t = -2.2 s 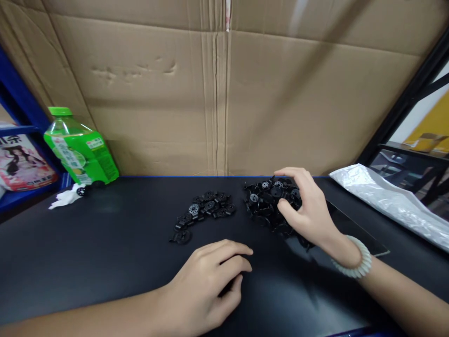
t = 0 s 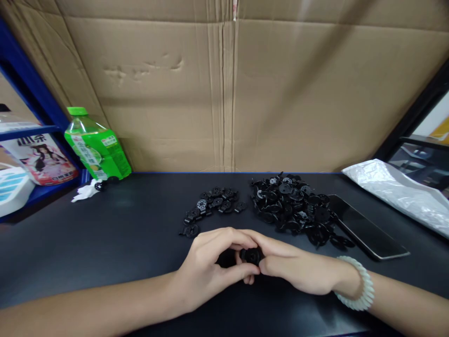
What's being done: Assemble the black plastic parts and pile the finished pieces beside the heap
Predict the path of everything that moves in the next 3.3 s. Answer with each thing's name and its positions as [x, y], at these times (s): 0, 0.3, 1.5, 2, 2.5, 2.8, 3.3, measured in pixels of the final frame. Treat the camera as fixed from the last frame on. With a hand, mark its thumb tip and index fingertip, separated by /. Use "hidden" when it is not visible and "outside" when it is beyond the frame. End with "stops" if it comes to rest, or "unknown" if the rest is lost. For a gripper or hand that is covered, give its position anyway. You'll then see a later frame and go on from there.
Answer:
round black plastic part: [239, 207] [239, 207] [240, 214] [244, 226] [250, 244] [251, 249] [254, 255]
left hand: [258, 271]/[254, 254] [254, 264]/[256, 265] [253, 267]/[251, 226] [245, 251]/[249, 240] [251, 252]/[259, 239] [256, 258]/[263, 241] [253, 256]/[259, 250]
right hand: [259, 268]/[230, 252] [257, 267]/[230, 252] [277, 211]/[267, 188] [268, 236]/[253, 227] [256, 254]/[240, 225] [254, 266]/[231, 242] [256, 269]/[229, 244]

